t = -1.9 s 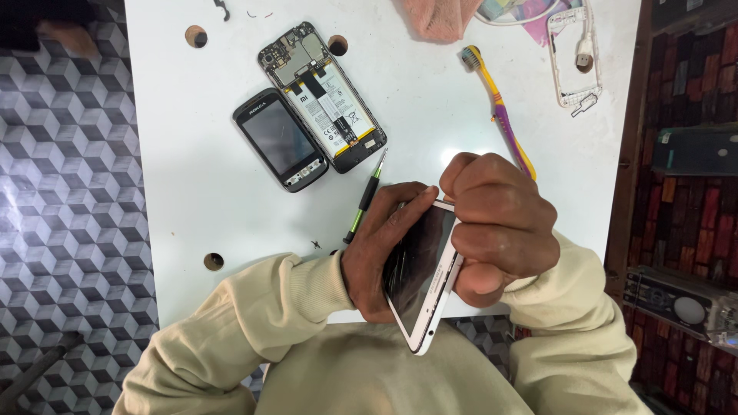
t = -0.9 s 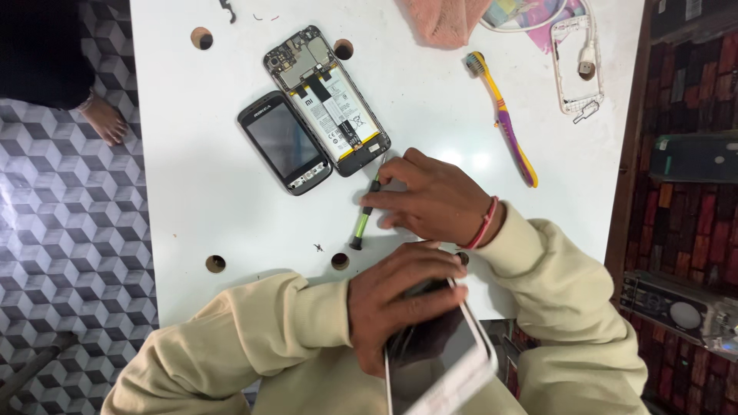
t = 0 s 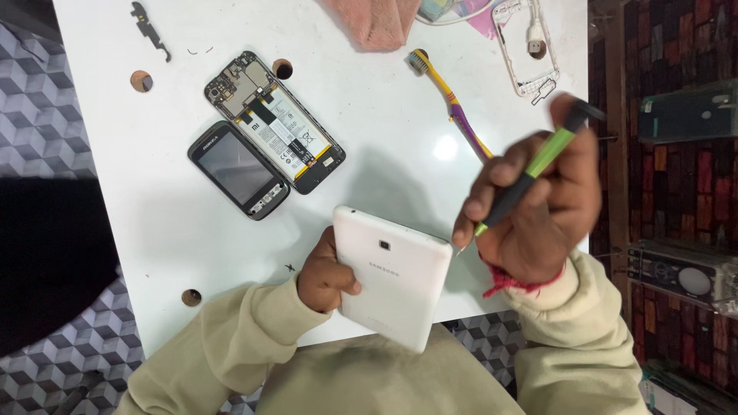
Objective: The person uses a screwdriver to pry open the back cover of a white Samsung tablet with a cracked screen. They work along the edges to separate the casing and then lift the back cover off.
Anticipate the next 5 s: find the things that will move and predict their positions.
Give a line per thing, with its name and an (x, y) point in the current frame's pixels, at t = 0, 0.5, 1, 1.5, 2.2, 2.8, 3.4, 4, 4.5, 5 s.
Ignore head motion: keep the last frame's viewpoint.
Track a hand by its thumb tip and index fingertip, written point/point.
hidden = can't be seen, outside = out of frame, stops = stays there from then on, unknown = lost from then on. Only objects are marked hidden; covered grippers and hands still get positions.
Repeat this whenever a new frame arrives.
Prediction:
white Samsung tablet: (390, 277) (385, 307) (383, 309) (374, 311) (359, 320) (362, 322) (374, 324) (369, 323) (372, 317) (354, 333)
green and black screwdriver: (528, 178) (550, 234) (555, 245) (560, 290) (448, 335) (533, 328) (525, 316) (484, 345) (516, 287) (477, 339)
left hand: (355, 284)/(371, 234) (371, 256)/(420, 237) (372, 259)/(421, 245) (372, 254)/(422, 249) (389, 257)/(420, 283) (394, 258)/(431, 286) (400, 256)/(425, 293) (402, 259)/(429, 296) (397, 243)/(435, 268) (365, 277)/(422, 257)
right hand: (542, 189)/(553, 106) (547, 249)/(659, 180) (683, 208)/(562, 227) (519, 257)/(477, 283) (518, 380)/(455, 308) (626, 340)/(526, 303) (477, 318)/(489, 287) (437, 312)/(472, 310) (452, 313)/(489, 274) (443, 312)/(491, 295)

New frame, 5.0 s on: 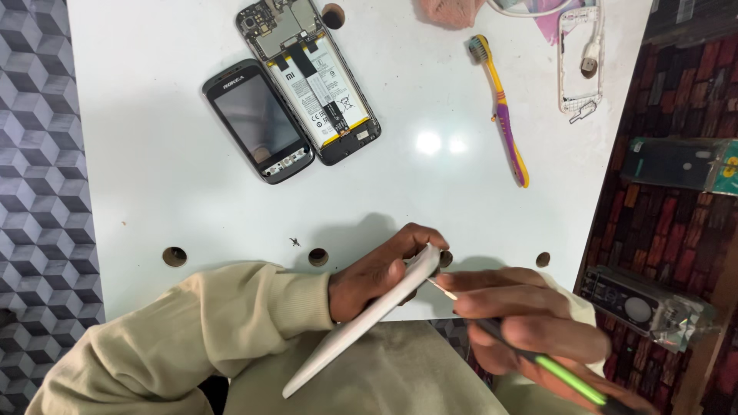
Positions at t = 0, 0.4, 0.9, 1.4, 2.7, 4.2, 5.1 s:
white Samsung tablet: (364, 320) (366, 329) (365, 332) (364, 333) (361, 340) (352, 332) (357, 330)
green and black screwdriver: (530, 354) (547, 303) (537, 285) (525, 344) (525, 302) (473, 233) (491, 256)
left hand: (394, 264)/(443, 252) (397, 286)/(441, 265) (401, 286)/(440, 266) (393, 278)/(438, 269) (396, 280)/(439, 280) (380, 276)/(434, 282) (397, 298)/(425, 295)
right hand: (474, 316)/(563, 312) (696, 313)/(525, 289) (655, 289)/(519, 284) (627, 353)/(517, 309) (655, 298)/(522, 284) (455, 268)/(529, 204) (522, 292)/(495, 221)

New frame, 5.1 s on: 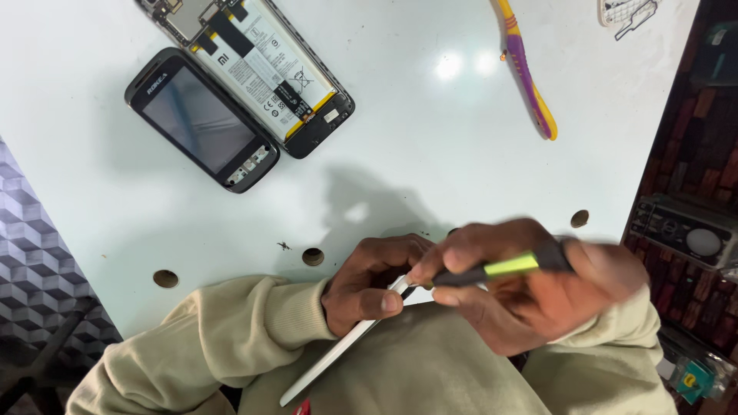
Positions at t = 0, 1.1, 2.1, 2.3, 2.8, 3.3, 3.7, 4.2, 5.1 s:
white Samsung tablet: (351, 338) (359, 336) (359, 326) (361, 326) (364, 323) (359, 323) (364, 321) (368, 292) (373, 303)
green and black screwdriver: (490, 272) (474, 248) (507, 206) (511, 243) (506, 308) (469, 211) (437, 197) (518, 228) (476, 198)
left hand: (390, 304)/(429, 285) (406, 324)/(437, 300) (402, 296)/(441, 278) (404, 305)/(439, 279) (404, 311)/(437, 281) (394, 295)/(420, 284) (394, 294)/(432, 280) (364, 286)/(392, 195) (382, 300)/(419, 225)
right hand: (532, 316)/(494, 227) (468, 287)/(539, 185) (471, 233)/(571, 139) (466, 265)/(577, 193) (443, 305)/(476, 268) (449, 247)/(508, 156) (433, 224)/(451, 129) (472, 259)/(598, 203) (442, 219)/(540, 122)

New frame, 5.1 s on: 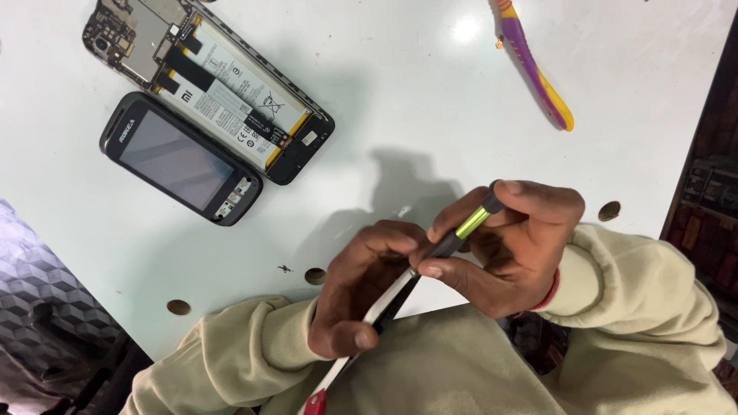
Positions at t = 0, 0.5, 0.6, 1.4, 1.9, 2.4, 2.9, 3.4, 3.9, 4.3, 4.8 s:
white Samsung tablet: (360, 337) (365, 325) (363, 325) (361, 322) (362, 316) (367, 321) (385, 312) (393, 329) (372, 324) (373, 315) (379, 330)
green and black screwdriver: (454, 236) (430, 197) (428, 197) (502, 249) (499, 307) (477, 262) (474, 177) (430, 159) (472, 151) (444, 190) (431, 203)
left hand: (368, 335)/(412, 244) (368, 316)/(414, 224) (366, 314)/(413, 216) (344, 330)/(409, 223) (346, 330)/(414, 225) (367, 316)/(427, 223) (336, 289)/(370, 250) (359, 308)/(392, 277) (314, 294)/(355, 267) (305, 289)/(326, 255) (331, 305)/(343, 273)
right hand: (424, 252)/(522, 150) (421, 231)/(436, 130) (420, 229)/(434, 127) (461, 275)/(587, 221) (436, 302)/(512, 292) (444, 288)/(487, 244) (452, 207)/(532, 119) (422, 180)/(450, 85) (452, 169)/(509, 76) (425, 214)/(473, 143) (414, 226)/(462, 171)

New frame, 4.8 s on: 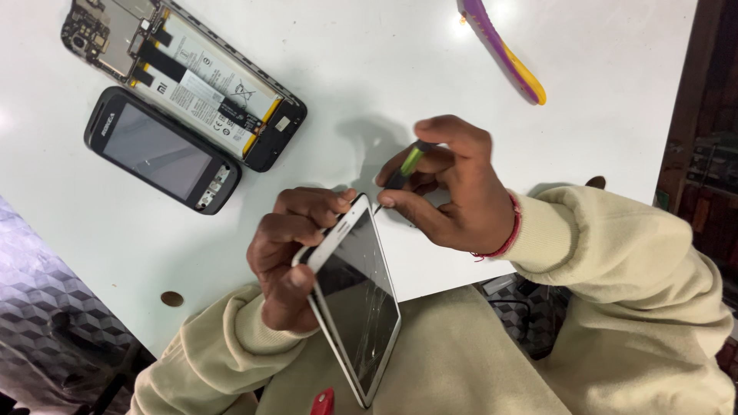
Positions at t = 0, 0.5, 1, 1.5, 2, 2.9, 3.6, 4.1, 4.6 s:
white Samsung tablet: (353, 295) (343, 329) (338, 331) (330, 334) (334, 339) (343, 338) (334, 339) (323, 340) (327, 339)
green and black screwdriver: (402, 173) (495, 325) (467, 375) (468, 381) outside (387, 378) (464, 387) (479, 343) (472, 331)
left hand: (304, 269)/(319, 243) (358, 283)/(346, 236) (369, 285)/(352, 236) (347, 284)/(350, 234) (363, 280)/(354, 242) (383, 275)/(355, 239) (364, 278)/(350, 242) (334, 272)/(341, 244) (339, 278)/(340, 244)
right hand: (391, 200)/(426, 136) (606, 328)/(460, 320) (438, 364)/(430, 346) (428, 367)/(424, 345) (376, 397)/(354, 356) (382, 388)/(386, 375) (417, 388)/(414, 351) (450, 345)/(439, 318) (472, 349)/(484, 327)

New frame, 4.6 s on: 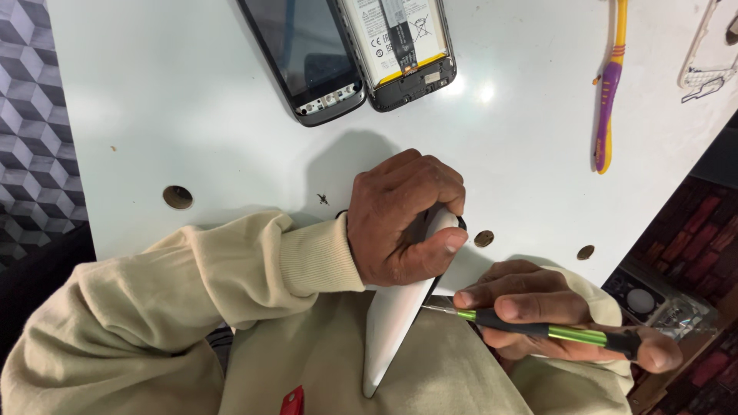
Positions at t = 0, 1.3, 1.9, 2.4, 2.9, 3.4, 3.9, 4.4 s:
white Samsung tablet: (406, 297) (400, 310) (399, 323) (411, 315) stops
green and black screwdriver: (535, 329) (455, 360) (532, 329) (549, 288) (548, 347) (545, 344) (546, 325) (535, 294)
left hand: (466, 238)/(447, 211) (463, 239)/(457, 231) (474, 257)/(448, 225) (479, 271)/(448, 213) (489, 251)/(451, 219) (482, 246)/(447, 221) (479, 246)/(435, 228) (481, 248)/(438, 225)
right hand: (513, 349)/(572, 322) (437, 341)/(465, 361) (493, 326)/(641, 297) (524, 287)/(642, 259) (514, 350)/(674, 376) (513, 337)/(625, 350) (517, 327)/(626, 325) (495, 301)/(595, 260)

